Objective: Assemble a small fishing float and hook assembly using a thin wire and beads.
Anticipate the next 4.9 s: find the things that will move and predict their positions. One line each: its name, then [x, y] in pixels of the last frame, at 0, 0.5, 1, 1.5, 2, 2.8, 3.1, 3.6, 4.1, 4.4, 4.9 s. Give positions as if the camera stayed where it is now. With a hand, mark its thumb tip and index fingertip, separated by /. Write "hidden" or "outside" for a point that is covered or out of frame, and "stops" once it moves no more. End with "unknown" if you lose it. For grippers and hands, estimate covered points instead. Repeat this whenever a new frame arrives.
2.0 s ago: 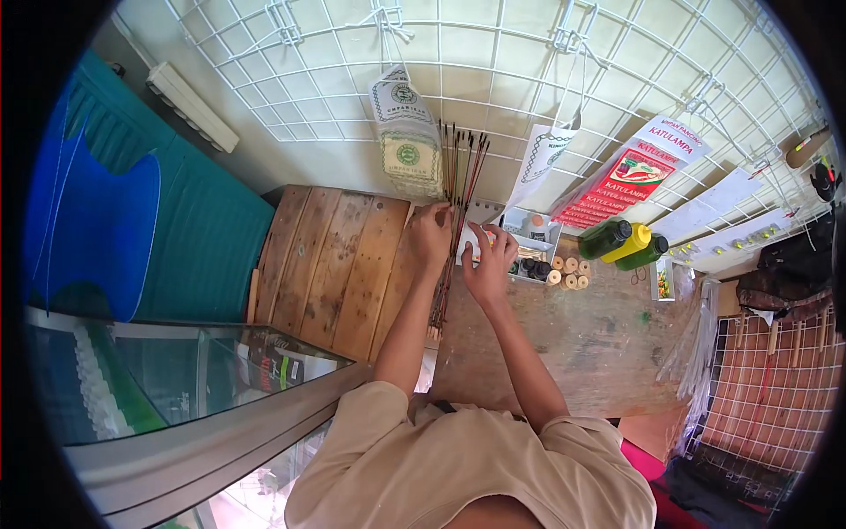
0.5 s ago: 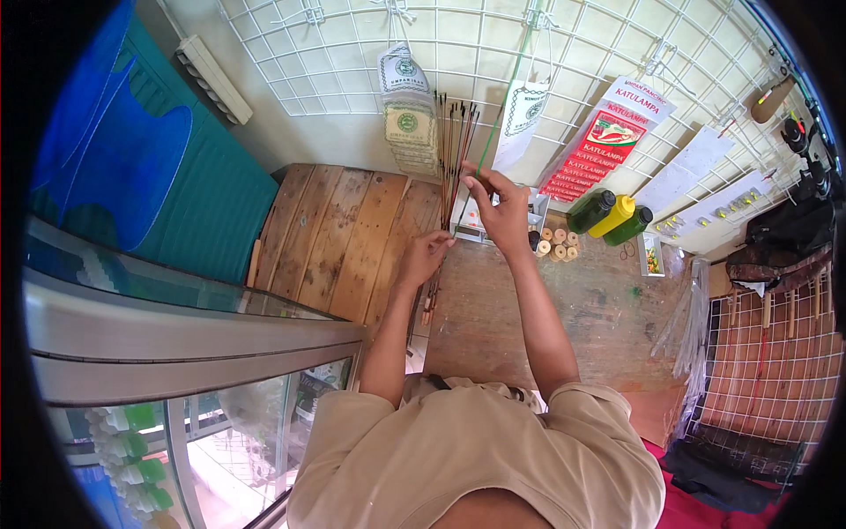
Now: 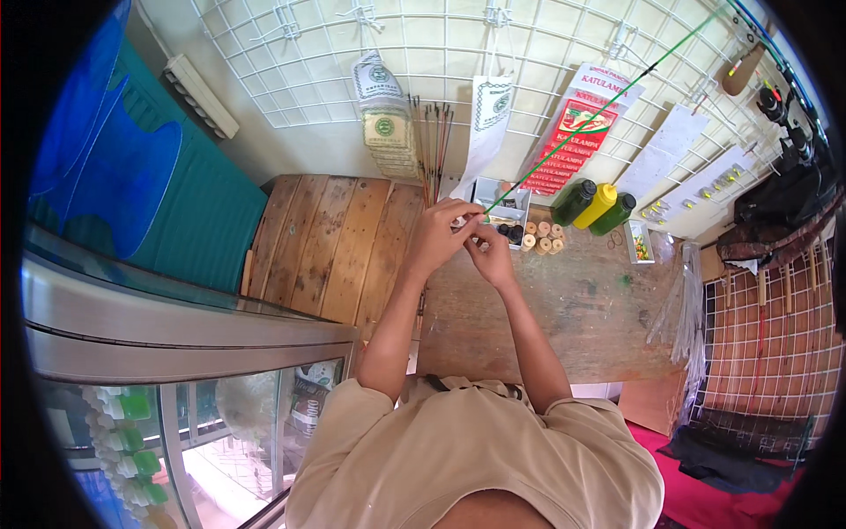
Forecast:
green fishing rod with wooden handle: [545, 160] [584, 180] [657, 223] [686, 238] [691, 203] [532, 169] [524, 194] [507, 238] [505, 257] [497, 257] [484, 255]
left hand: [477, 218]/[476, 206] [468, 254]/[467, 243] [527, 258]/[526, 248] [543, 270]/[543, 265] [534, 258]/[536, 252] [571, 226]/[569, 229] [556, 234]/[554, 227] [536, 256]/[530, 248] [526, 267]/[517, 260] [520, 268]/[510, 264] [510, 276]/[502, 278]
right hand: [461, 238]/[462, 229] [525, 213]/[522, 206] [620, 226]/[611, 216] [652, 241]/[642, 232] [656, 219]/[641, 203] [570, 272]/[567, 263] [571, 274]/[568, 266] [571, 285]/[570, 277] [574, 289]/[572, 282] [562, 289]/[560, 283] [556, 291]/[554, 285]

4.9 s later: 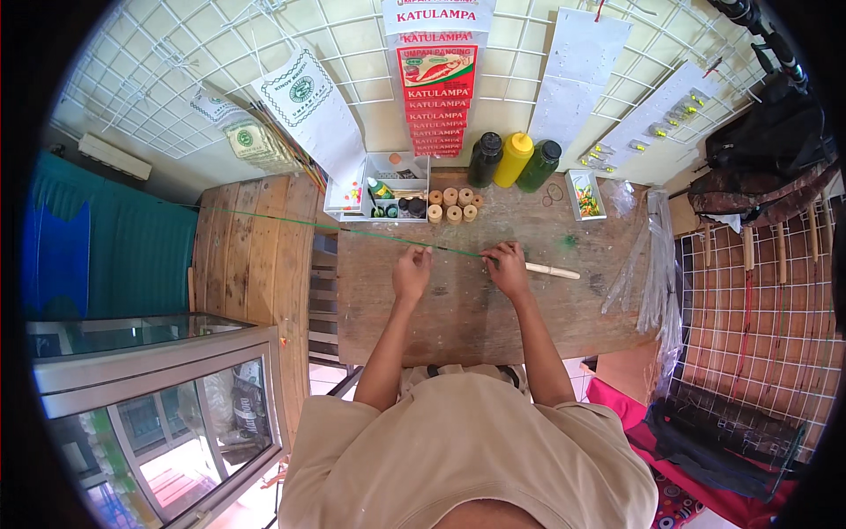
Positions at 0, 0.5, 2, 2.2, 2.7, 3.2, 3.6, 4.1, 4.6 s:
small wooden spool of fishing line: [477, 200] [480, 202] [460, 218] [460, 219] [459, 225] [462, 217] [454, 217] [461, 216] [464, 224]
left hand: [430, 250]/[424, 252] [441, 243]/[438, 237] [463, 230]/[455, 208] [464, 231]/[456, 210] [461, 232]/[457, 212] [467, 226]/[457, 207] [464, 228]/[460, 206] [465, 229]/[457, 202] [467, 237]/[462, 212]
right hand: [486, 261]/[483, 254] [477, 223]/[479, 205] [476, 229]/[478, 220] [474, 229]/[477, 219] [474, 232]/[476, 223] [475, 227]/[478, 219] [481, 221]/[486, 213] [476, 218]/[477, 214] [493, 213]/[495, 211]

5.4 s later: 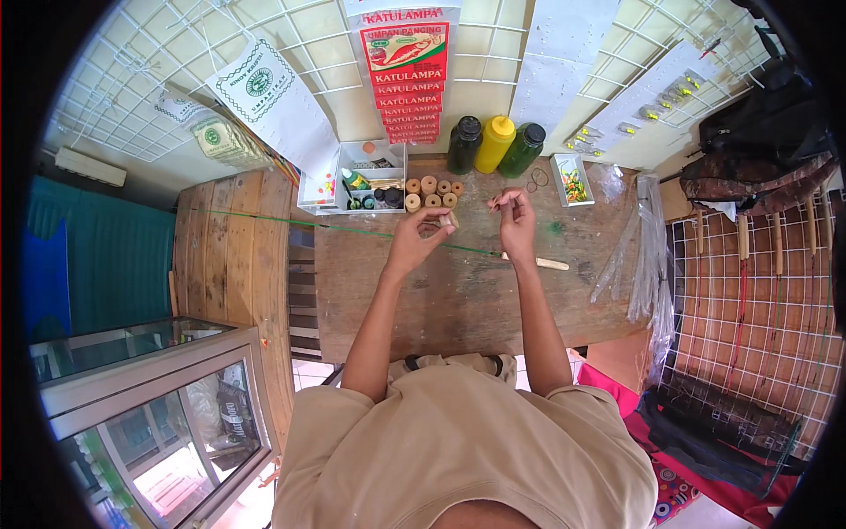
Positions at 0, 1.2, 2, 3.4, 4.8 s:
small wooden spool of fishing line: [448, 221] [455, 229] [451, 228] [477, 221] hidden
left hand: [451, 230]/[447, 212] [453, 239]/[448, 213] [453, 240]/[455, 228] [480, 234]/[474, 214] [414, 251]/[413, 237]
right hand: [500, 199]/[501, 201] [462, 229]/[458, 219] [457, 222]/[457, 220] [497, 206]/[494, 206] [506, 243]/[507, 240]

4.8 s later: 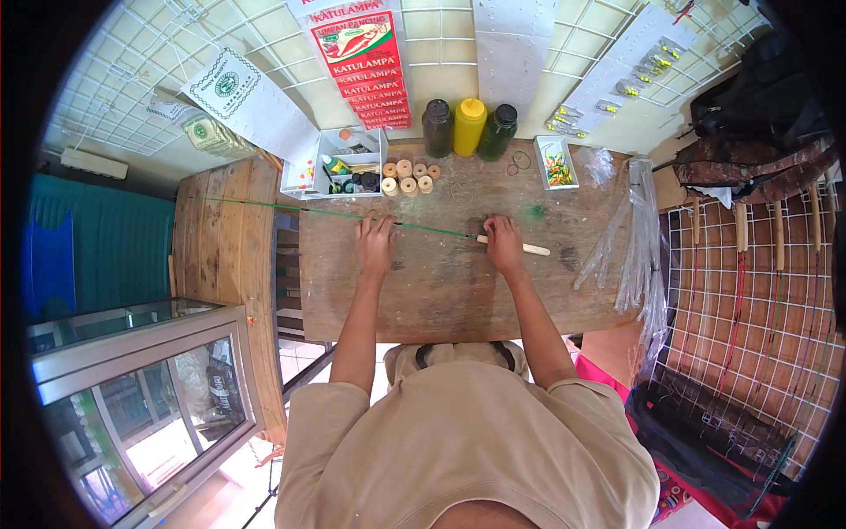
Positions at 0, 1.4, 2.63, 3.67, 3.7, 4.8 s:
left hand: [395, 235]/[394, 220] [415, 235]/[419, 227] [415, 236]/[420, 230] [373, 216]/[370, 211] [372, 214]/[369, 210] [422, 224]/[415, 210]
right hand: [488, 227]/[489, 224] [442, 238]/[441, 233] [436, 239]/[434, 232] [454, 231]/[451, 225] stops

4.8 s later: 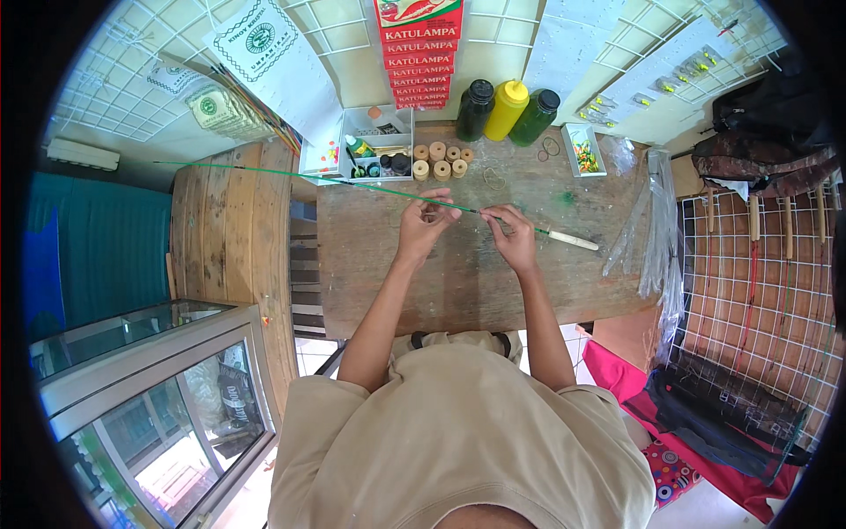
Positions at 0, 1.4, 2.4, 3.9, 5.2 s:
green fishing rod with wooden handle: [379, 189] [379, 187] [383, 192] [386, 208] [390, 211]
left hand: [459, 210]/[448, 195] [461, 220]/[458, 206] [397, 193]/[391, 194] [428, 217]/[431, 207] [433, 219]/[433, 212]
right hand: [486, 218]/[484, 212] [488, 218]/[485, 212] [488, 217]/[489, 208] [468, 219]/[466, 213] [467, 221]/[467, 214]

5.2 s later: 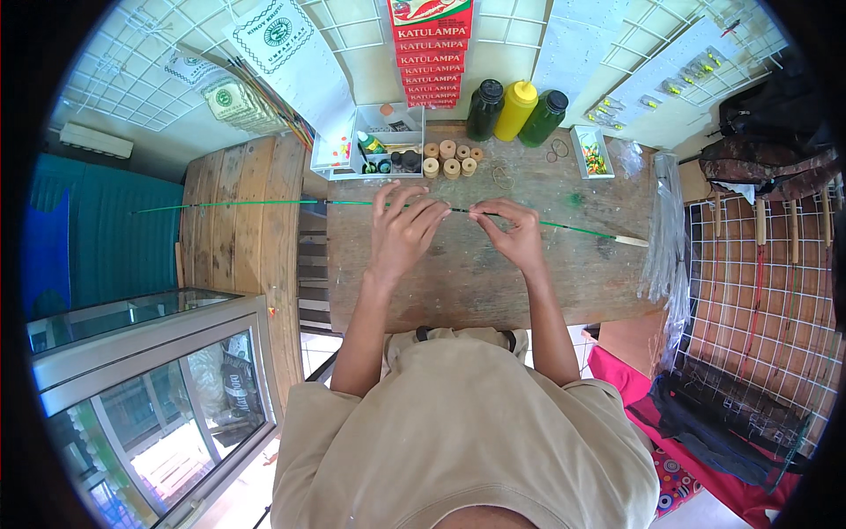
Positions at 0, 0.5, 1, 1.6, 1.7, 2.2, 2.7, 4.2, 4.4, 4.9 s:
green fishing rod with wooden handle: [400, 205] [402, 205] [402, 204] [403, 201] [402, 198] [411, 203] [421, 206] [435, 218] stops
left hand: [442, 214]/[442, 207] [443, 215]/[443, 207] [448, 218]/[452, 209] [421, 204]/[420, 199] [413, 202]/[414, 197] [413, 207]/[412, 199] [421, 206]/[420, 199] [386, 219]/[386, 211] stops
right hand: [476, 218]/[476, 211] [471, 216]/[469, 210] [466, 221]/[466, 213] [472, 216]/[471, 207] [474, 215]/[473, 206] [482, 218]/[480, 204] [449, 217]/[446, 206] [452, 221]/[449, 213] [443, 221]/[443, 214] [425, 220]/[425, 214]

